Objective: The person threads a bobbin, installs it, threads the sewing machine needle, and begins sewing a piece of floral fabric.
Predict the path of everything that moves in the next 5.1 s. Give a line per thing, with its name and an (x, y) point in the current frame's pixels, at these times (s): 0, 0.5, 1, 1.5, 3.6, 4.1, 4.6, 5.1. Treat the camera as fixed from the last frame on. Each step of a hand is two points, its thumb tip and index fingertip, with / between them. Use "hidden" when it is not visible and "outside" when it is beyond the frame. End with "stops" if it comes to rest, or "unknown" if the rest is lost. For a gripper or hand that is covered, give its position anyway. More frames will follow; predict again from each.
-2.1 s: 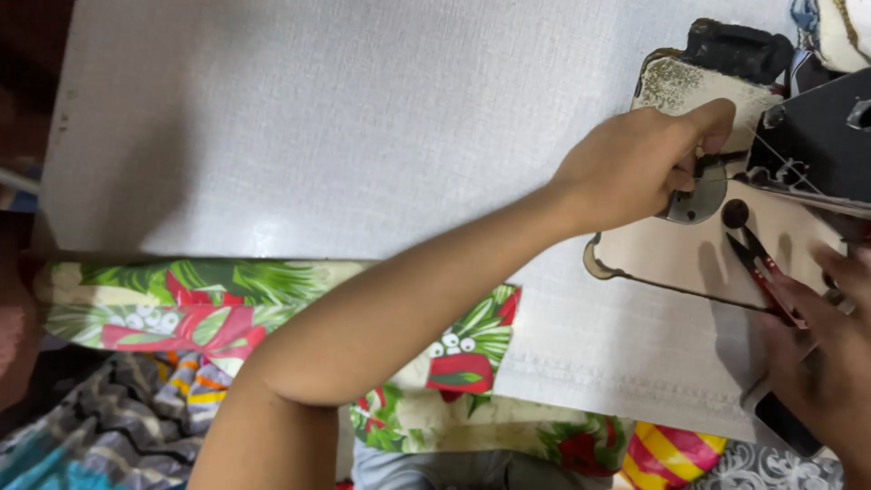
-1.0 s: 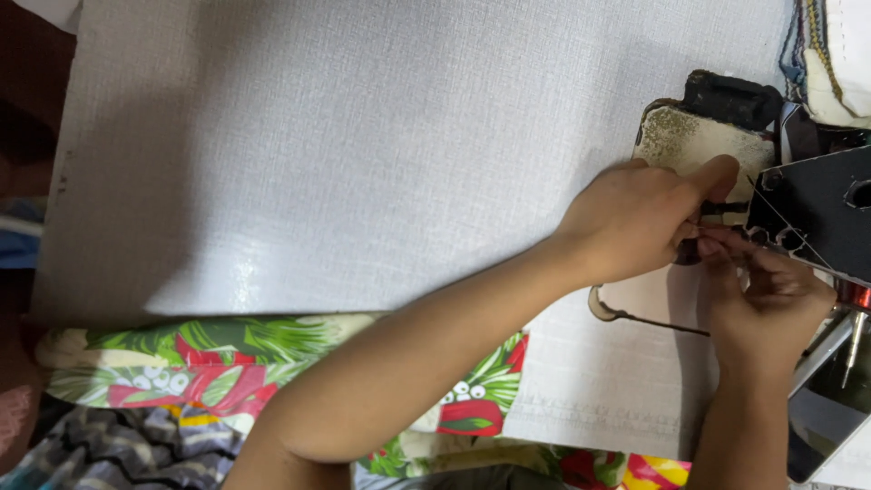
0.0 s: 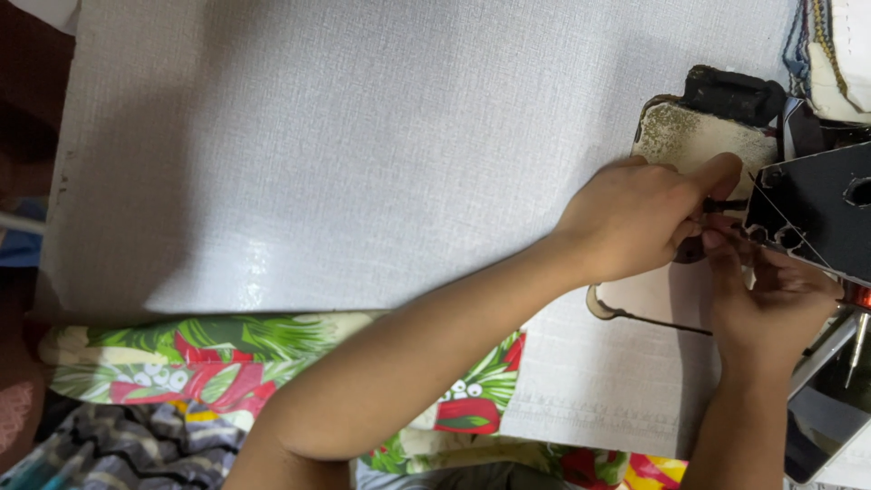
floral fabric: (269, 362) (269, 362) (269, 362) (269, 362) (547, 388) (528, 393) (521, 404) (524, 384)
red thread snips: hidden (824, 299) (824, 299) (824, 299) (824, 299) (824, 299) (821, 323) (816, 350)
white sewing thread: (701, 226) (701, 226) hidden hidden hidden (691, 207) stops
left hand: (677, 221)/(713, 196) (676, 223)/(723, 190) (691, 237)/(707, 229) (772, 283)/(748, 302) (784, 311)/(793, 269) (674, 392)/(708, 367) (699, 407)/(691, 411) (640, 312)/(679, 205)
right hand: (715, 235)/(722, 230) (725, 246)/(722, 274) (690, 368)/(688, 366) (692, 361)/(711, 366) (741, 467)/(722, 460) (727, 470)/(714, 436) (848, 316)/(849, 340) (847, 375)/(846, 365)

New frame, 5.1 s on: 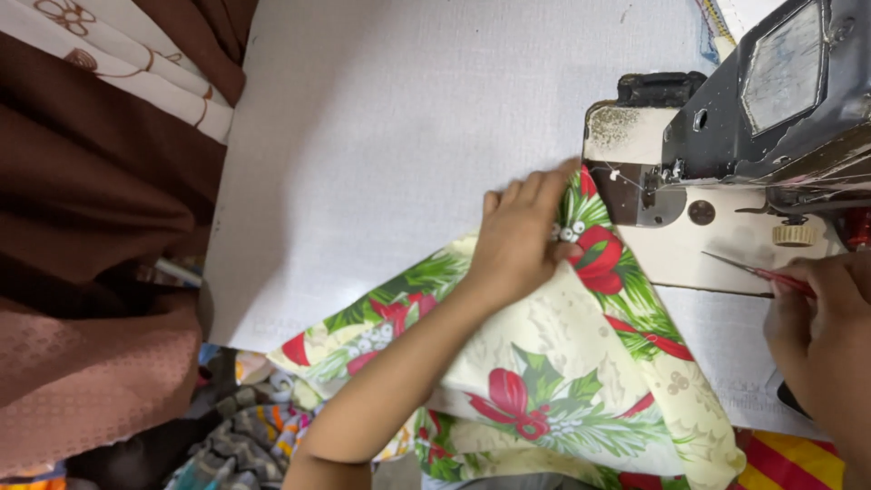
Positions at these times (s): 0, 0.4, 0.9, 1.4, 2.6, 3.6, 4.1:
floral fabric: (531, 357) (569, 379) (576, 390) (557, 388) (523, 405) (522, 413) (528, 403)
red thread snips: (776, 278) (764, 392) (689, 435) (664, 391) (661, 357) (565, 355) (743, 239)
left hand: (581, 256)/(575, 164) (544, 297)/(550, 315) (549, 320)/(564, 288) (537, 306)/(510, 271) (539, 360)/(573, 322) (536, 386)/(576, 321) (520, 334)/(576, 315)
right hand: (789, 286)/(789, 279) (734, 411)/(740, 395) (705, 431)/(682, 411) (656, 396)/(638, 382) (636, 360)/(621, 331) (547, 362)/(569, 341) (618, 396)/(663, 317)

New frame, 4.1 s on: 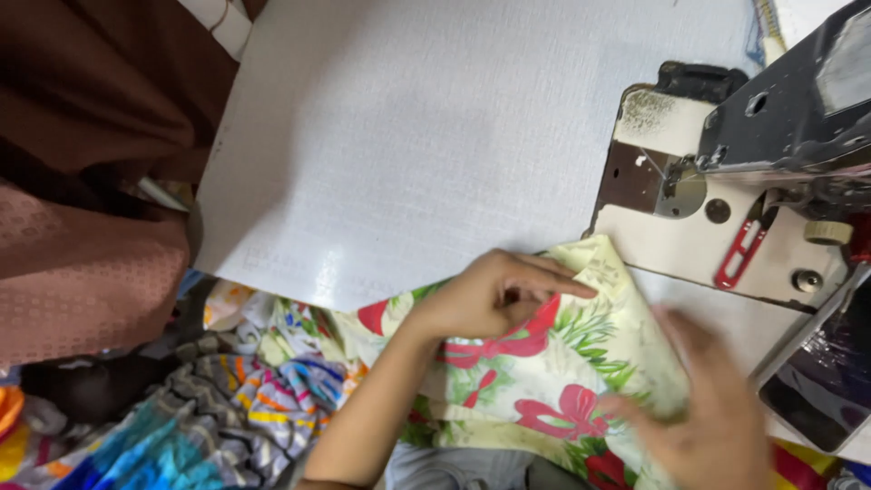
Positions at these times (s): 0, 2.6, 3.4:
floral fabric: (531, 374) (452, 330) (484, 274)
left hand: (527, 309)/(591, 294) (65, 230)/(59, 211) (653, 239)/(687, 175)
right hand: (615, 382)/(672, 310) (654, 352)/(670, 334) (678, 255)/(701, 223)

